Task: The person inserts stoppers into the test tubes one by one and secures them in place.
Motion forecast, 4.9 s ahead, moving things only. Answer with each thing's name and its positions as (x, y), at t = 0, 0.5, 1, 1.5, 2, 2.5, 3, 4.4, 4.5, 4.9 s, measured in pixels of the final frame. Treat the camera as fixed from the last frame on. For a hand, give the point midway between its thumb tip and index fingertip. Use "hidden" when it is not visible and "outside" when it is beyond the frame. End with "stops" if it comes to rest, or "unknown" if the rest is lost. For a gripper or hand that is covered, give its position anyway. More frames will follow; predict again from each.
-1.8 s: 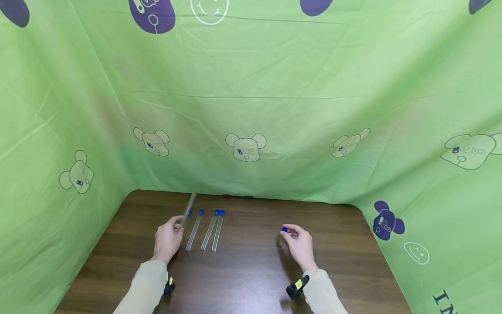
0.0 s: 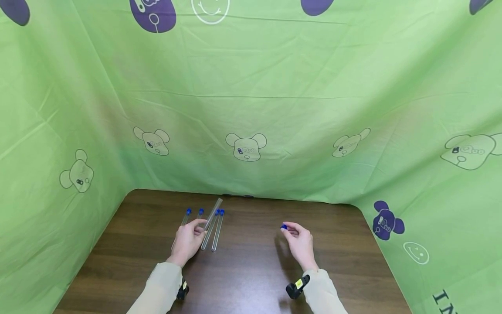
clear test tube: (213, 215) (218, 216) (225, 219) (232, 223) (235, 225) (238, 230) (241, 231) (250, 232) stops
blue stopper: (284, 227) (283, 225) (282, 222) (281, 221) (279, 219) (278, 216) (276, 215) (266, 216) (265, 217) (264, 220)
left hand: (220, 226) (225, 227) (231, 230) (237, 234) (240, 236) (243, 240) (246, 241) (252, 244) stops
right hand: (296, 226) (295, 223) (293, 222) (292, 220) (292, 217) (291, 215) (289, 213) (280, 213) stops

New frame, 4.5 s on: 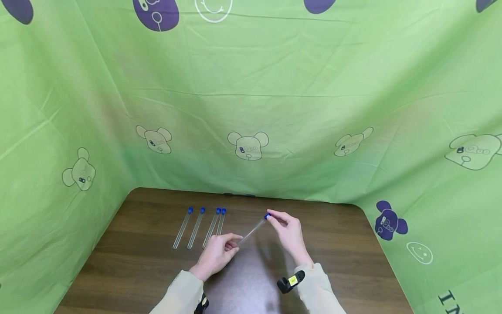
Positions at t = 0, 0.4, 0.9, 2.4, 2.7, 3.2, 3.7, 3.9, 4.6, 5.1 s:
right hand: (281, 214) (280, 215) (279, 216) (272, 216) stops

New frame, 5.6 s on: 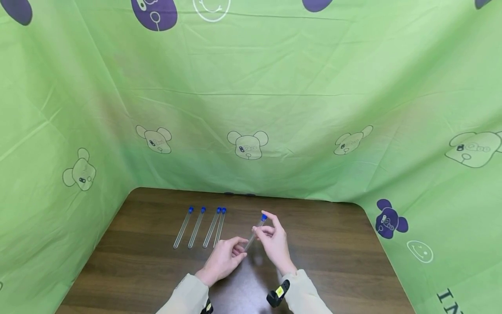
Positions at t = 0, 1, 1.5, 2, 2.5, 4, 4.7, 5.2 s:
clear test tube: (253, 235) (252, 235) (251, 233) (246, 229) (232, 224) (179, 206) (172, 218) (173, 223)
blue stopper: (264, 217) (263, 218) (261, 215) (255, 212) (240, 206) (183, 188) (177, 201) (180, 207)
left hand: (260, 248) (259, 248) (256, 246) (253, 242) (240, 238) (190, 219) (183, 228) (182, 232)
right hand: (272, 219) (274, 217) (276, 215) (278, 215) (277, 218) (293, 208) (299, 198) (299, 197)

